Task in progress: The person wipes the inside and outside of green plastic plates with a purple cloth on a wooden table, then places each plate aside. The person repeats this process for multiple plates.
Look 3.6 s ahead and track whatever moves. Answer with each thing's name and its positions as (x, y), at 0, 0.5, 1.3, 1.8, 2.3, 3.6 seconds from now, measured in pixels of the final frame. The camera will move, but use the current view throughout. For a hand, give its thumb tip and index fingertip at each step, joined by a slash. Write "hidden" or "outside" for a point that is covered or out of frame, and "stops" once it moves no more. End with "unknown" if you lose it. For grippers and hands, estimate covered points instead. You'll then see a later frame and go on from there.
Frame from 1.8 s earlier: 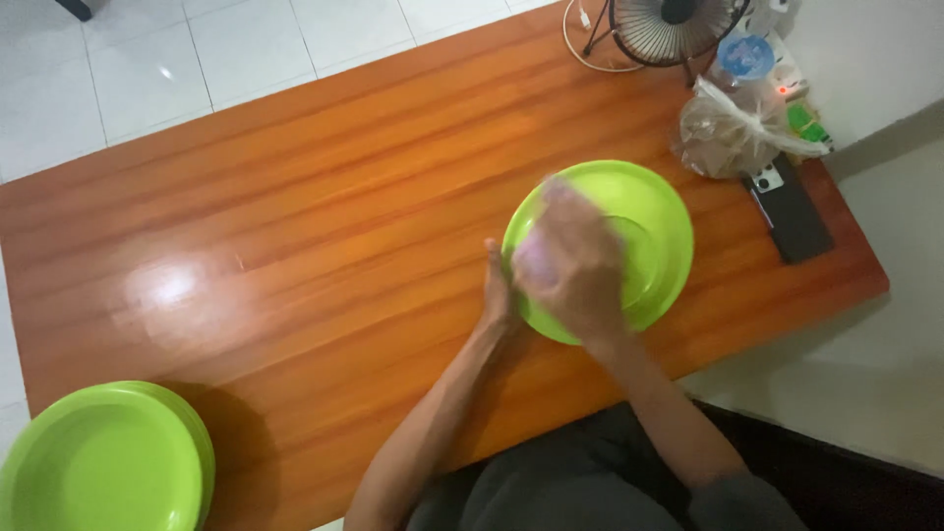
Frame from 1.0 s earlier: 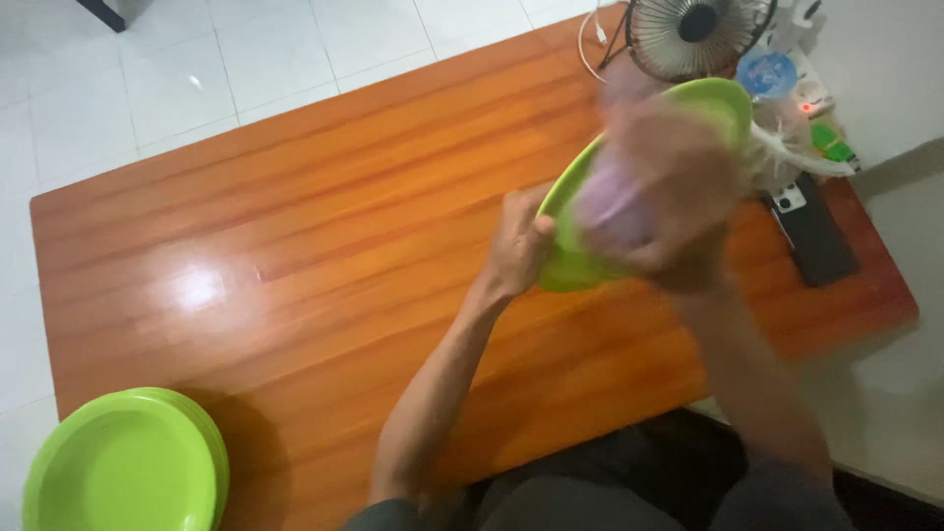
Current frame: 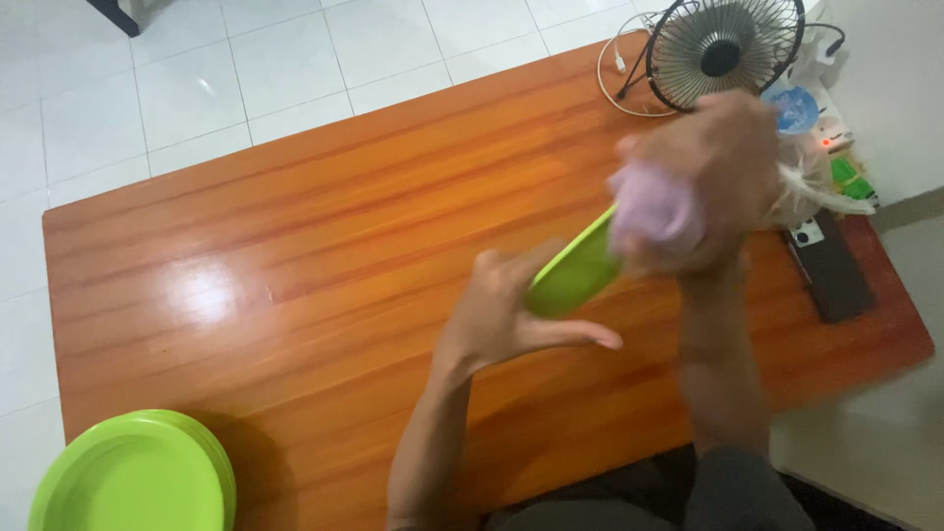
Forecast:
green plastic plate: (627, 224) (609, 244) (595, 228) (558, 230) (485, 185) (532, 169)
purple cloth: (655, 209) (611, 253) (626, 213) (547, 236) (637, 110) (527, 177)
left hand: (608, 349)/(593, 247) (588, 392)/(564, 290) (578, 348)/(546, 282) (552, 323)/(524, 268) (405, 233)/(402, 270) (465, 236)/(496, 227)
right hand: (630, 200)/(634, 148) (572, 278)/(587, 235) (595, 220)/(596, 182) (529, 231)/(523, 202) (637, 98)/(618, 108) (475, 242)/(503, 147)

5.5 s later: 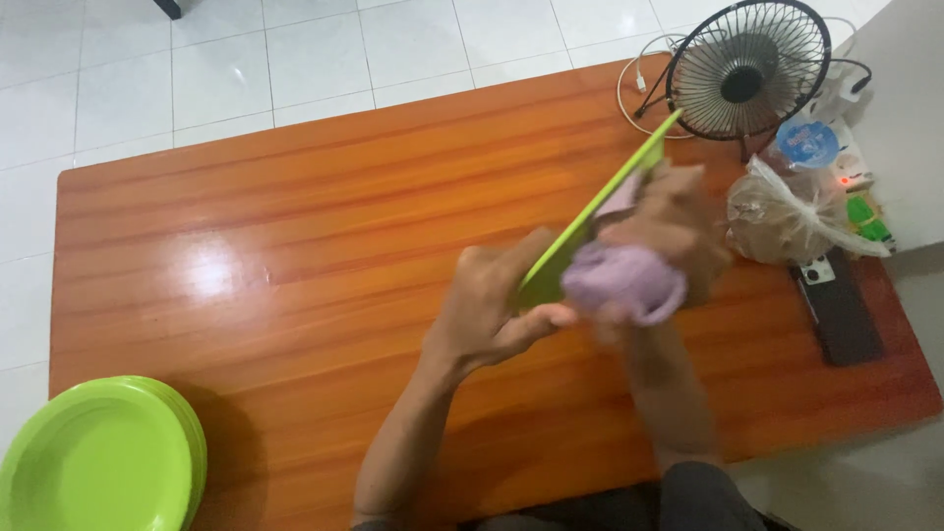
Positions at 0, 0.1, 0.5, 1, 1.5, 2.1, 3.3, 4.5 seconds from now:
green plastic plate: (600, 217) (596, 221) (605, 220) (572, 213) (604, 224) (603, 243) (622, 279) (627, 284)
purple cloth: (622, 270) (668, 228) (584, 291) (561, 192) (708, 139) (692, 166) (653, 282) (621, 273)
left hand: (578, 312)/(561, 275) (581, 317)/(561, 273) (557, 311)/(573, 260) (492, 272)/(537, 250) (590, 309)/(567, 275) (612, 366)/(577, 285) (625, 341)/(596, 297) (623, 348)/(578, 312)
right hand: (663, 214)/(670, 220) (654, 218)/(667, 181) (600, 290)/(612, 234) (551, 278)/(548, 161) (689, 146)/(702, 59) (701, 189)/(702, 163) (633, 327)/(629, 220) (584, 280)/(598, 223)

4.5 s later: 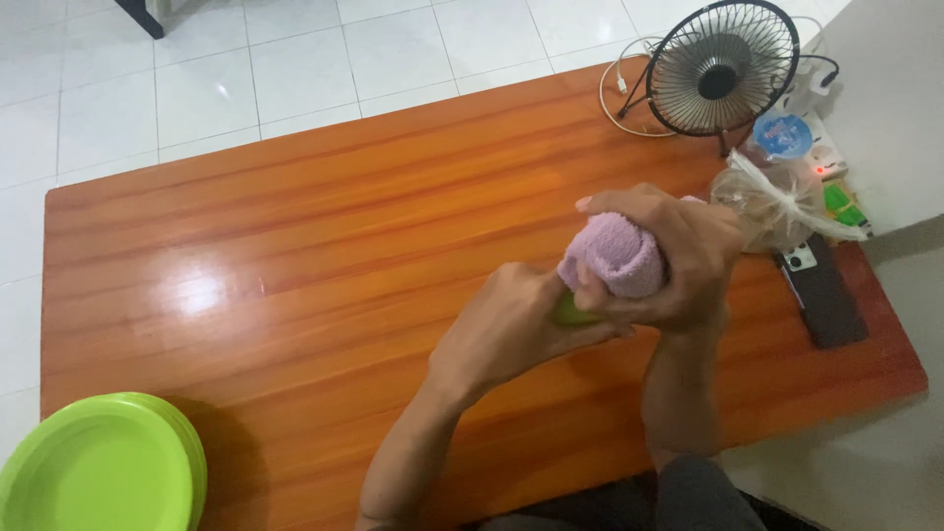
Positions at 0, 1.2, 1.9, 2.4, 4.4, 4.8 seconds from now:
green plastic plate: (619, 268) (633, 261) (565, 252) (545, 282) (465, 119) (532, 151)
purple cloth: (614, 257) (778, 216) (701, 160) (621, 194) (605, 182) (674, 183)
left hand: (618, 332)/(574, 300) (654, 296)/(639, 279) (593, 270)/(603, 256) (553, 265)/(561, 266) (315, 188)/(345, 182) (367, 158)/(366, 124)
right hand: (578, 265)/(589, 209) (793, 212)/(794, 164) (726, 145)/(695, 145) (617, 164)/(592, 192) (562, 191)/(579, 141) (654, 153)/(679, 121)

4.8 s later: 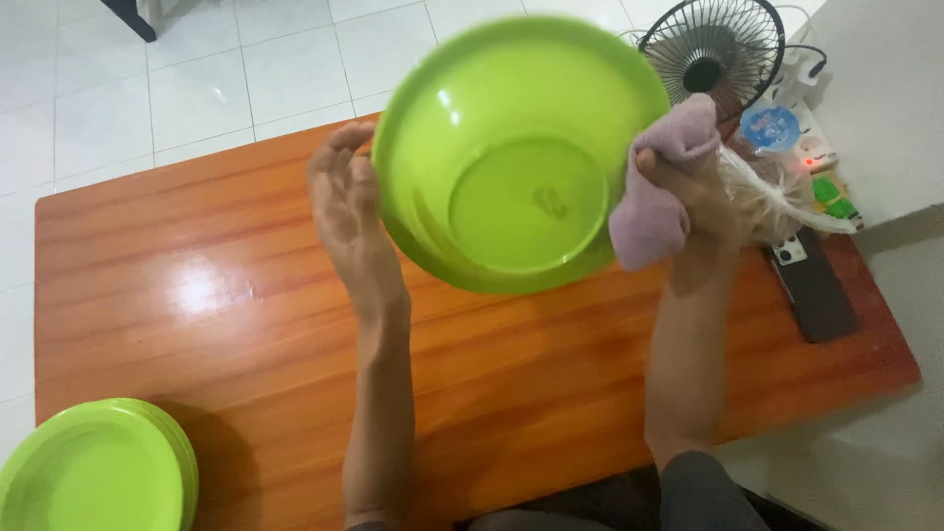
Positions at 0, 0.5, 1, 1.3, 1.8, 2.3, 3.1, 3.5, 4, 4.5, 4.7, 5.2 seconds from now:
green plastic plate: (522, 155) (511, 233) (472, 133) (524, 151) (621, 217) (493, 217) (386, 262) (330, 257) (266, 273) (297, 272) (378, 260) (381, 263)
purple cloth: (661, 184) (634, 205) (567, 214) (560, 260) (624, 325) (526, 324) (351, 294) (544, 164) (498, 148) (312, 250) (299, 232) (306, 214)
left hand: (360, 164)/(358, 131) (430, 191)/(434, 198) (355, 182)/(380, 183) (443, 218)/(447, 203) (515, 232)/(516, 219) (541, 335)/(447, 220) (323, 318)/(362, 277) (271, 340)/(282, 297) (226, 362)/(221, 321) (264, 359)/(275, 315) (353, 329)/(349, 295) (372, 336)/(371, 314)
right hand: (641, 155)/(665, 124) (579, 186)/(621, 179) (581, 152)/(549, 137) (553, 232)/(553, 256) (658, 294)/(632, 306) (513, 328)/(531, 294) (365, 358)/(338, 293) (568, 146)/(547, 137) (513, 151)/(511, 117) (320, 292)/(299, 278) (308, 289)/(278, 259) (295, 257)/(288, 189)

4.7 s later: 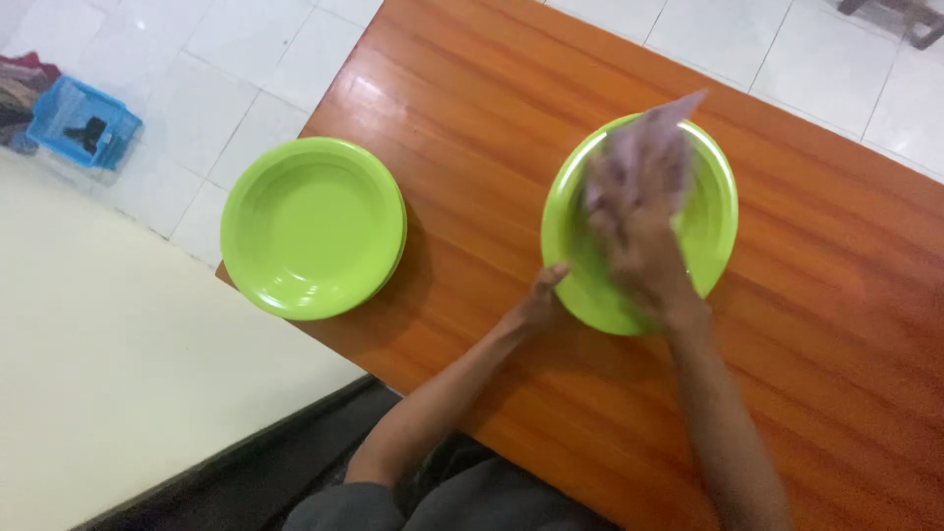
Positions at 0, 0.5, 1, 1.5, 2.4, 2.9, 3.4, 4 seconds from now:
green plastic plate: (639, 224) (632, 226) (650, 231) (643, 276) (761, 312) (703, 275) (665, 127) (684, 237)
purple cloth: (642, 159) (668, 150) (643, 116) (736, 215) (765, 262) (852, 210) (734, 217) (882, 185)
left hand: (566, 264)/(580, 230) (569, 279)/(579, 259) (566, 278)/(571, 257) (569, 281)/(577, 268) (650, 299)/(636, 301) (618, 271)/(619, 279) (600, 175)/(590, 168) (599, 240)/(583, 256)
right hand: (597, 214)/(597, 167) (620, 180)/(674, 113) (581, 148)/(625, 95) (712, 220)/(730, 202) (727, 251)/(778, 213) (809, 205)/(841, 190) (761, 204)/(793, 167) (841, 208)/outside

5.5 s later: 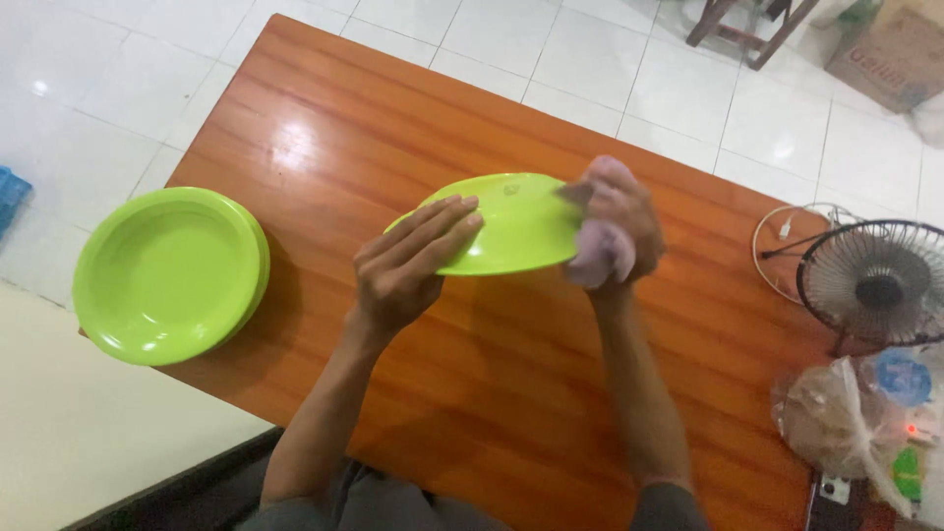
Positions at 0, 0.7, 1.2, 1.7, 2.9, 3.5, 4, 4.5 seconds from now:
green plastic plate: (490, 226) (397, 163) (342, 74) (337, 48) (298, 50) (302, 55) (302, 61) (296, 57)
purple cloth: (600, 233) (507, 121) (404, 204) (411, 239) stops
left hand: (463, 234)/(488, 225) (316, 181)/(321, 168) (301, 131)/(293, 134) (316, 94)/(299, 103) (288, 106)/(267, 93) (295, 109)/(269, 103) (292, 113)/(269, 107) (286, 110)/(268, 110)
right hand: (588, 230)/(590, 215) (453, 125)/(531, 107) (370, 212)/(394, 194) (393, 245)/(406, 219) (401, 247)/(416, 221) (397, 249)/(412, 223) (394, 254)/(408, 232) (394, 252)/(414, 223)

